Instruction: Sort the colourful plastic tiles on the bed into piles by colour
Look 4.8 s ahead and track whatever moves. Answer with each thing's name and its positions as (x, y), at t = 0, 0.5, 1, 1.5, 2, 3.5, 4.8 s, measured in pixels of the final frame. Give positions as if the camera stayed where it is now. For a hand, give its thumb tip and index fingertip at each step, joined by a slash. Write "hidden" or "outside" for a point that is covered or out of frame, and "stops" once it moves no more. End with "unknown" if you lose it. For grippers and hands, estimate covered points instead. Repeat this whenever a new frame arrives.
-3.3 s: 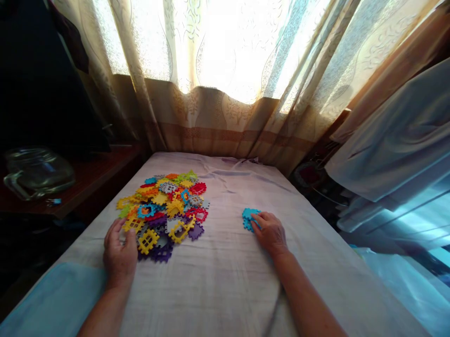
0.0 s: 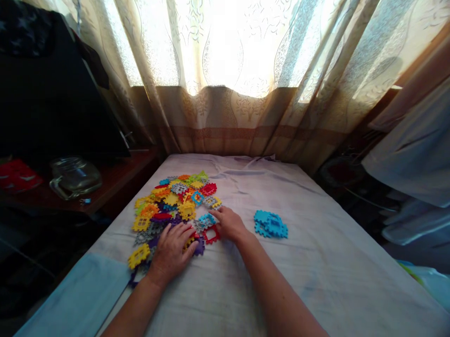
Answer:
blue frame tile: (207, 221) (206, 222) (211, 220) (212, 222) (224, 205) hidden hidden
blue frame tile: (198, 198) (198, 198) (198, 198) (198, 198) (198, 198) (208, 197) hidden
left hand: (195, 243)/(196, 231) (195, 243)/(198, 232) (200, 247)/(204, 237) (202, 247)/(205, 238) (202, 248)/(204, 239) (164, 221)/(172, 219) (192, 218)/(190, 204)
right hand: (218, 223)/(208, 212) (213, 227)/(204, 219) (219, 225)/(220, 222) (216, 230)/(217, 219) (230, 212)/(231, 202) (212, 203)/(210, 203) (277, 205)/(275, 204)

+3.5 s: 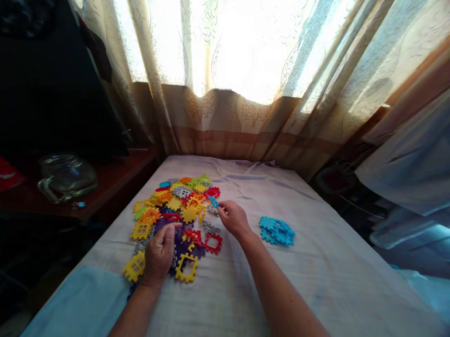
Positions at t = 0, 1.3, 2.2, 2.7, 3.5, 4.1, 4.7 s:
blue plastic tile: hidden (179, 209) (180, 206) (258, 225) (274, 237) (274, 237) hidden
blue plastic tile: hidden hidden hidden (187, 207) (184, 208) (203, 213) (272, 224)
pile of mixed-colour tiles: (174, 223) (183, 223) (186, 228) stops
left hand: (172, 228)/(179, 226) (198, 224)/(195, 209) (178, 213)/(175, 209) (256, 235)/(254, 226) (180, 209)/(181, 207) (192, 216)/(188, 218) (264, 229)/(262, 218)
right hand: (219, 209)/(216, 209) (287, 213)/(282, 210) (295, 211)/(289, 209) (304, 210)/(296, 208) (298, 210)/(290, 208) (301, 210)/(293, 208) (306, 209)/(296, 207)

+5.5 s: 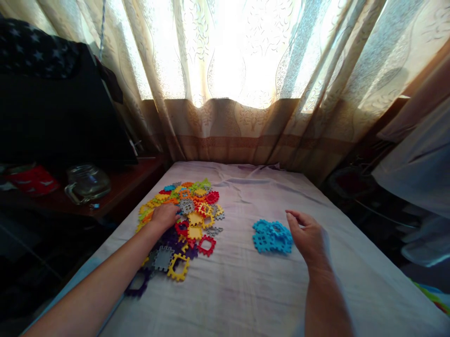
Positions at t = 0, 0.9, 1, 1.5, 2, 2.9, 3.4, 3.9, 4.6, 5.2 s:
blue frame tile: (177, 216) (263, 231) (271, 239) (281, 254) stops
blue frame tile: hidden hidden hidden hidden (182, 194) (237, 206) (265, 233) hidden hidden hidden
solid blue tile: (169, 188) (169, 188) (169, 188) (169, 188) (169, 188) (169, 188) (169, 188) (169, 188) (186, 189) (203, 189)
left hand: (178, 217)/(179, 216) (264, 236)/(262, 235) (275, 242)/(273, 238) (206, 202)/(204, 193) (194, 209)/(192, 210) (235, 203)/(235, 203) (226, 209)/(228, 205) unknown
right hand: (289, 215)/(285, 213) (294, 213)/(288, 211) (295, 213)/(289, 211) (288, 214)/(283, 212) (280, 215)/(276, 213) (289, 213)/(282, 211) (290, 214)/(284, 212) (282, 215)/(278, 214) (283, 215)/(278, 214) (288, 214)/(282, 212)

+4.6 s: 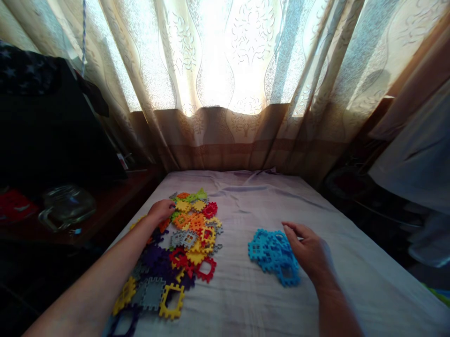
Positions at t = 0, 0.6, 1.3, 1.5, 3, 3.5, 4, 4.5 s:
solid blue tile: (181, 202) (198, 202) (266, 242) hidden hidden hidden hidden hidden
pile of blue tiles: (274, 255) (274, 255) (276, 253) (273, 251) (299, 213) (299, 217) stops
left hand: (177, 208)/(174, 205) (193, 200)/(196, 198) (253, 248)/(250, 232) (262, 267)/(258, 236) (223, 272)/(236, 259) (171, 225)/(169, 213) (165, 213)/(160, 210) (163, 267)/(166, 233)
right hand: (286, 228)/(280, 225) (291, 226)/(284, 223) (281, 238)/(281, 227) (266, 271)/(272, 238) (282, 214)/(283, 205) (210, 206)/(212, 196) (186, 207)/(192, 200) (209, 242)/(208, 224)

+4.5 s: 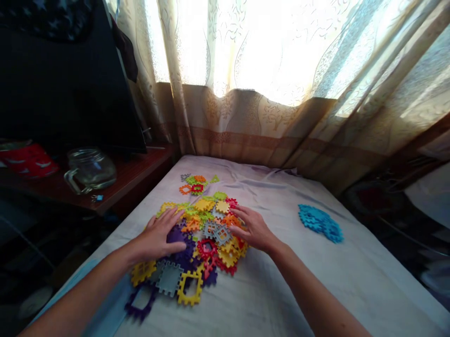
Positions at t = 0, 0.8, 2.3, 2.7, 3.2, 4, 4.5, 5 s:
pile of mixed-colour tiles: (191, 240) (201, 231) (201, 220) stops
yellow frame tile: (190, 287) (190, 287) (282, 254) (293, 259) (297, 260) stops
yellow frame tile: hidden (250, 232) (250, 232) (250, 232) (250, 232) (304, 239) (300, 256) (300, 256)
left hand: (182, 246)/(184, 214) (198, 270)/(182, 232) (180, 278)/(180, 258) (179, 273)/(180, 253) (187, 270)/(185, 248) (199, 265)/(199, 247) stops
right hand: (229, 230)/(228, 213) (238, 298)/(230, 276) (296, 262)/(287, 260) (305, 259)/(298, 261) (308, 271)/(297, 268) (303, 249)/(298, 245) (298, 252)/(291, 248) (248, 252)/(245, 243)

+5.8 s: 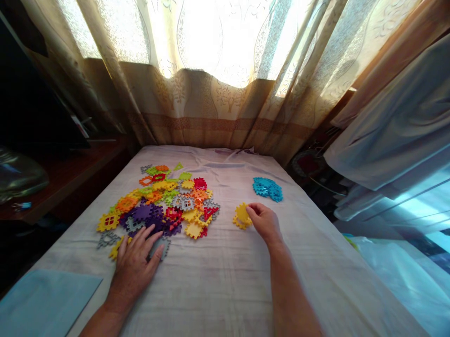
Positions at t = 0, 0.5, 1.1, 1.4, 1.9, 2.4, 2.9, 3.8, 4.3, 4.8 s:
yellow window tile: (202, 220) (202, 220) (201, 218) (248, 202) (242, 217) (244, 216) hidden hidden hidden hidden
solid yellow tile: (193, 229) (193, 229) (193, 229) (193, 229) (193, 229) (191, 230) (235, 210) (239, 216) hidden hidden
solid yellow tile: (191, 215) (191, 215) (191, 215) (191, 215) (191, 215) (191, 215) (191, 215) (189, 215) (238, 214) (242, 217)
left hand: (159, 248)/(161, 234) (160, 247)/(161, 234) (160, 248)/(161, 234) (159, 248)/(161, 234) (160, 247)/(161, 234) (161, 248)/(162, 234) (160, 248)/(161, 235) (160, 248)/(162, 235) (157, 247)/(160, 235) (115, 262)/(105, 248)
right hand: (247, 208)/(245, 210) (218, 220)/(214, 218) (210, 215)/(206, 215) (251, 203)/(248, 202) (241, 208)/(241, 211) (192, 239)/(193, 239) (240, 207)/(239, 207) (190, 222)/(191, 225) (245, 214)/(242, 213) (261, 228)/(258, 224)

